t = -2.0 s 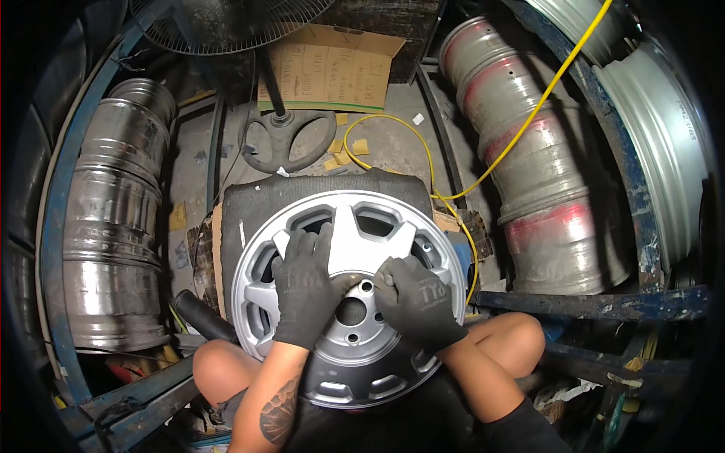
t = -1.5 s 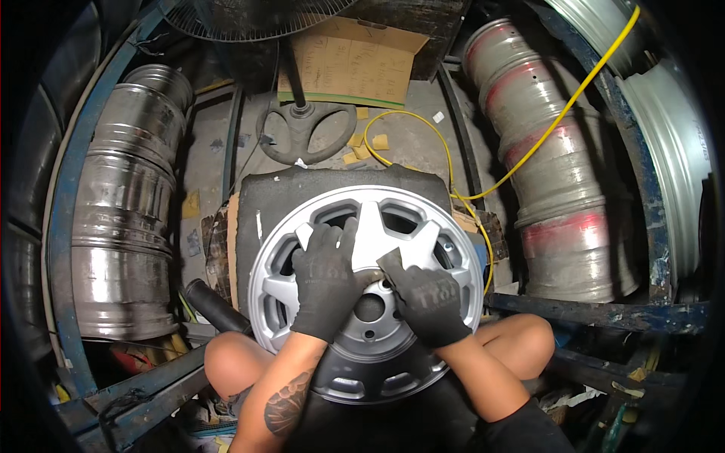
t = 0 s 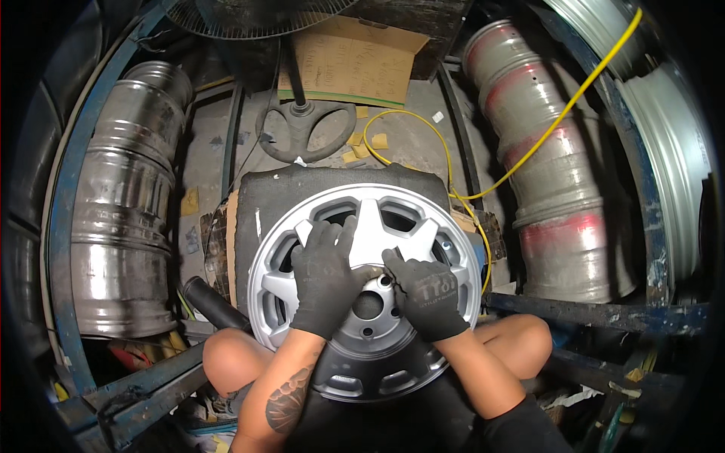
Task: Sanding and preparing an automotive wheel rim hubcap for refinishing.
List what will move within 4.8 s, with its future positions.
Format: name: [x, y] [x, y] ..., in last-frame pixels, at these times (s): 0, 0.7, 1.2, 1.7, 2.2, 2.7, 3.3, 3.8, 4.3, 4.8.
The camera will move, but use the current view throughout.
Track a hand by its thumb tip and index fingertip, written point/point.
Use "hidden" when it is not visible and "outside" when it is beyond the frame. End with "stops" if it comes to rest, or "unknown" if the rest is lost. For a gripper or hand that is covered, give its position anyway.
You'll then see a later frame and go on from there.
gray sandpaper piece: [392, 256] [432, 261] [427, 272] [395, 262] [393, 270] [389, 271] [428, 252] [415, 268] [394, 256] [402, 270]
left hand: [376, 274]/[351, 223] [387, 269]/[357, 217] [374, 259]/[351, 219] [382, 272]/[351, 219] stops
right hand: [400, 281]/[389, 257] [415, 276]/[430, 270] [419, 275]/[415, 261] [397, 281]/[393, 260] [405, 283]/[392, 262] [406, 290]/[393, 263] [426, 275]/[418, 252] [415, 267]/[408, 263] [397, 275]/[394, 252] [410, 289]/[395, 263]

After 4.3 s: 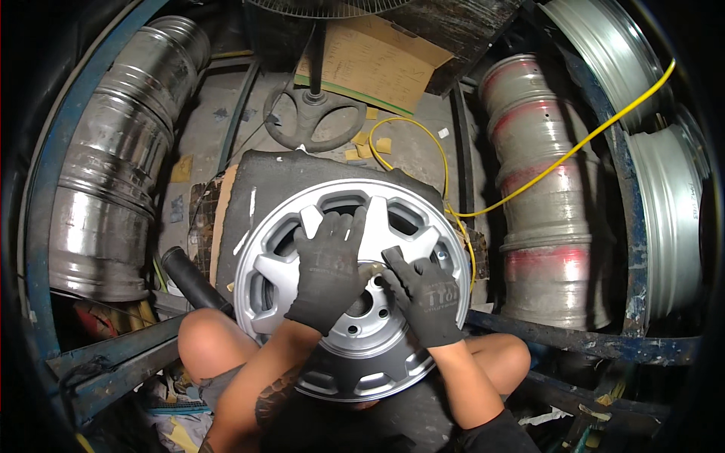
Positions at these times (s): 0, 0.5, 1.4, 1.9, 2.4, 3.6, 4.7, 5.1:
gray sandpaper piece: [392, 256] [396, 272] [381, 253] [391, 274] [401, 264] [378, 261] [416, 259] [393, 256]
right hand: [392, 276]/[393, 253] [400, 292]/[390, 263] [394, 284]/[384, 258] [401, 286]/[397, 274] [405, 284]/[404, 258] [395, 287]/[387, 252] [404, 279]/[409, 268] [395, 286]/[388, 257]

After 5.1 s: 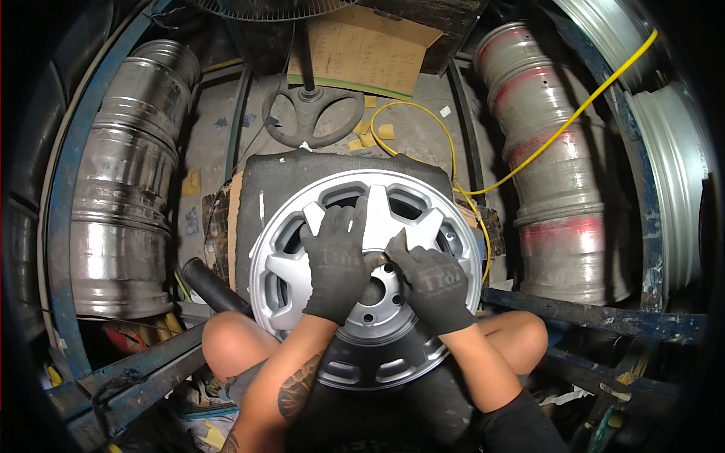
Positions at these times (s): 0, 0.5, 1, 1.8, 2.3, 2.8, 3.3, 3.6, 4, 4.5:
gray sandpaper piece: [398, 242] [400, 248] [379, 239] [323, 253] [302, 265] [356, 211] [312, 311] [356, 307] [327, 250] [310, 272]
left hand: [380, 260]/[359, 202] [381, 259]/[354, 202] [361, 260]/[349, 211] [273, 277]/[255, 258] [279, 238]/[269, 236] [280, 253]/[278, 251] [280, 245]/[278, 239] [279, 239]/[271, 229] [288, 234]/[281, 228] [285, 235]/[278, 230]
right hand: [403, 271]/[392, 244] [407, 274]/[396, 244] [402, 270]/[381, 242] [345, 273]/[322, 252] [320, 279]/[301, 265] [365, 230]/[356, 211] [329, 328]/[307, 310] [367, 329]/[359, 316] [357, 261]/[323, 248] [338, 274]/[310, 262]

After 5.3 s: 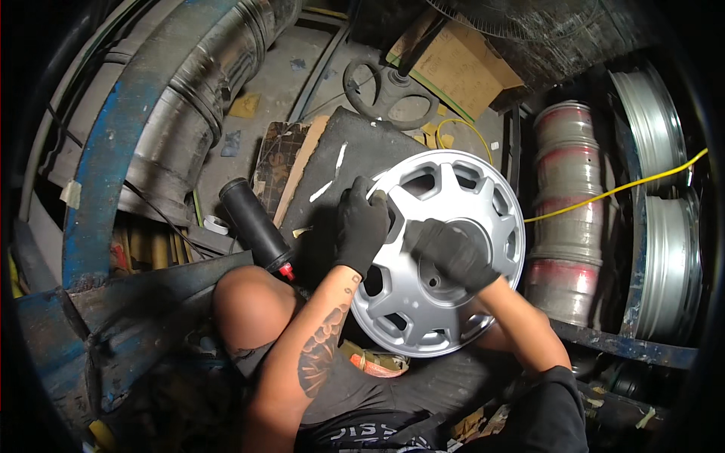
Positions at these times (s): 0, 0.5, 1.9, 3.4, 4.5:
gray sandpaper piece: [412, 231] [427, 212] [478, 220] [441, 245] [447, 221]
left hand: [382, 192]/[370, 185] [380, 190]/[365, 179] [380, 189]/[364, 178] [447, 232]/[438, 220] [418, 186]/[401, 187]
right hand: [428, 257]/[409, 239] [431, 246]/[412, 228] [479, 225]/[480, 209] [459, 231]/[461, 218] [459, 255]/[443, 225]

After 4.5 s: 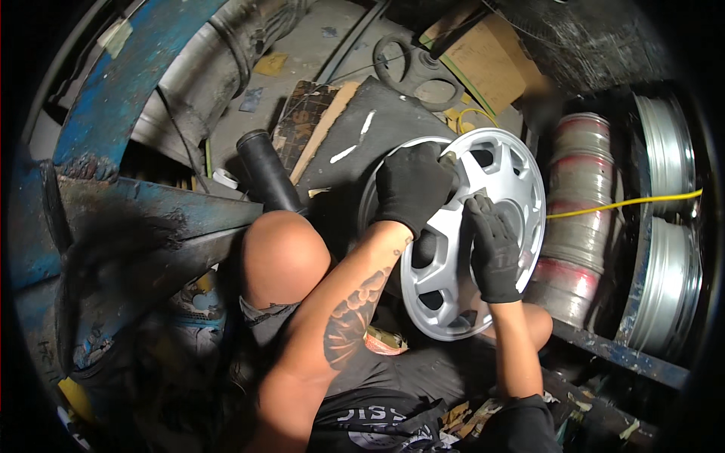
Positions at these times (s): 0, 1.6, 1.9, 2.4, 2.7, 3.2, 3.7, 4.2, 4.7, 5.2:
gray sandpaper piece: [476, 200] [425, 217] [440, 199] [444, 192] [438, 195] [447, 175] [416, 216] [445, 183] [452, 179] [437, 181]
left hand: [454, 161]/[435, 161] [413, 159]/[389, 166] [415, 158]/[390, 164] [412, 159]/[386, 161] [412, 161]/[384, 163] [410, 159]/[385, 161] [408, 157]/[383, 159] [407, 159]/[383, 161] [408, 157]/[388, 159] [410, 157]/[389, 160]
right hand: [481, 236]/[472, 203] [441, 234]/[434, 220] [439, 232]/[426, 212] [440, 238]/[428, 223] [443, 230]/[432, 214] [447, 219]/[440, 198] [432, 241]/[417, 223] [434, 207]/[432, 187] [437, 201]/[440, 184] [436, 207]/[433, 183]

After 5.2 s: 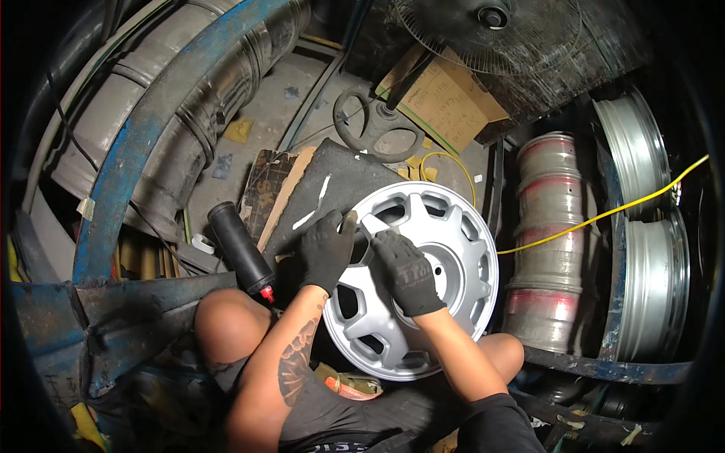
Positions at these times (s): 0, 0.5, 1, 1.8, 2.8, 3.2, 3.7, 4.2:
silver alloy wheel rim: [409, 281] [415, 280] [410, 280] [412, 280] [407, 280] [414, 281] [423, 282] [414, 274]
gray sandpaper piece: [382, 237] [389, 232] [377, 241] [391, 229] [358, 312] [432, 294] hidden hidden
left hand: [355, 216]/[337, 220] [354, 218]/[337, 219] [353, 214]/[335, 229] [349, 213]/[329, 221] [346, 215]/[331, 216] [386, 259]/[399, 225] [439, 278]/[450, 238] [389, 343]/[413, 312]
right hand: [384, 262]/[378, 239] [379, 258]/[378, 242] [380, 259]/[376, 247] [388, 266]/[373, 248] [379, 322]/[366, 308] [437, 304]/[441, 284] [408, 318]/[419, 290] [385, 326]/[395, 293]

